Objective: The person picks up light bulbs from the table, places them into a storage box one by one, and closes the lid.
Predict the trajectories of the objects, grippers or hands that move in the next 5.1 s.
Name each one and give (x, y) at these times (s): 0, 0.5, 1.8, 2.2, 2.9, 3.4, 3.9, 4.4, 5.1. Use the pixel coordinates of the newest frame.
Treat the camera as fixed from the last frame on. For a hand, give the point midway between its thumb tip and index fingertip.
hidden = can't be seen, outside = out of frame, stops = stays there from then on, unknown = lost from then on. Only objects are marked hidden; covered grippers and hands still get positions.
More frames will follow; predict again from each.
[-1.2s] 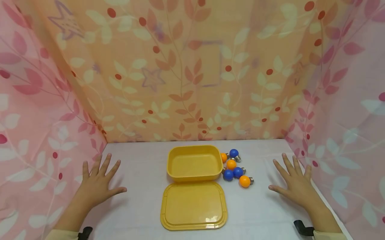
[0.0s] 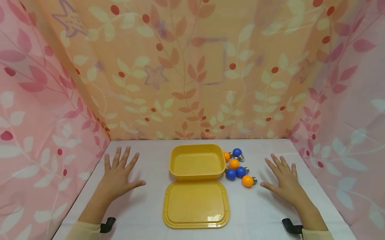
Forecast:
orange light bulb: (248, 181) (248, 181) (248, 181) (248, 181) (248, 181) (249, 183) (250, 180) (245, 171) (230, 156)
left hand: (139, 169) (147, 163) (171, 163) (172, 164) (173, 167) unknown
right hand: (263, 173) (262, 172) (263, 175) (259, 178) (254, 180) (254, 183) (256, 182) (252, 173) (236, 156)

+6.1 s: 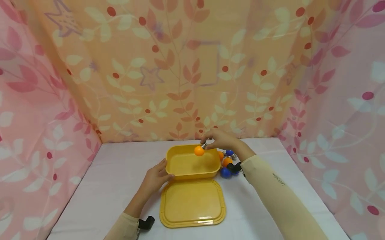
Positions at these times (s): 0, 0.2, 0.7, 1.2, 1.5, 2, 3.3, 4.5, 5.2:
orange light bulb: (200, 150) (195, 152) (185, 161) (178, 169) stops
right hand: (202, 147) (196, 149) (186, 158) (178, 165) (177, 167) (180, 164) (225, 165) (239, 168) (240, 169)

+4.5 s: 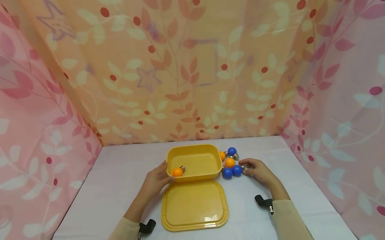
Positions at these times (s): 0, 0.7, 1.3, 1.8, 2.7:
blue light bulb: (238, 171) (237, 169) (230, 155) (209, 143) (183, 151)
right hand: (241, 169) (242, 170) (235, 158) (214, 145) (187, 149)

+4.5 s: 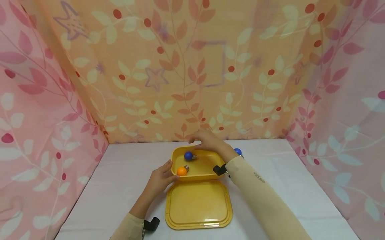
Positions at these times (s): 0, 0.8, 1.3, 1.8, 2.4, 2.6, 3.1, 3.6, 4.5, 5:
blue light bulb: hidden (234, 172) (234, 172) (234, 172) (234, 172) (234, 172) (234, 173) (234, 173) (236, 169) (236, 162)
right hand: (190, 146) (213, 152) (220, 159) (230, 163) (235, 168) (235, 169) (235, 172) (233, 174) (235, 170) (236, 164)

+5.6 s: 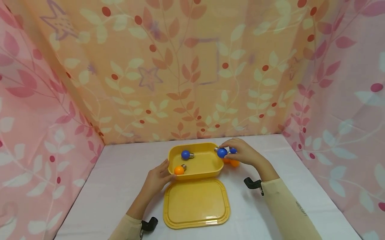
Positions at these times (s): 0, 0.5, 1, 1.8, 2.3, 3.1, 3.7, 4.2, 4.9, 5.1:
blue light bulb: (221, 153) (212, 151) stops
right hand: (221, 154) (212, 153) (207, 154) (207, 151) (217, 150) (234, 155) (235, 162) (236, 162) (237, 157) (237, 156)

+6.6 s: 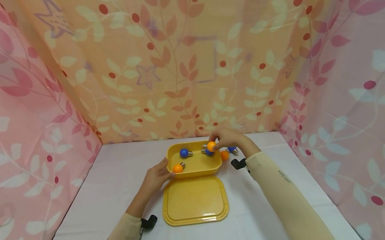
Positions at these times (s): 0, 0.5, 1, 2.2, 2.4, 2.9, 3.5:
orange light bulb: (211, 146) (209, 153) (212, 159) (213, 165) stops
right hand: (210, 148) (209, 155) (211, 160) (226, 143) (232, 146) (236, 154) (236, 154)

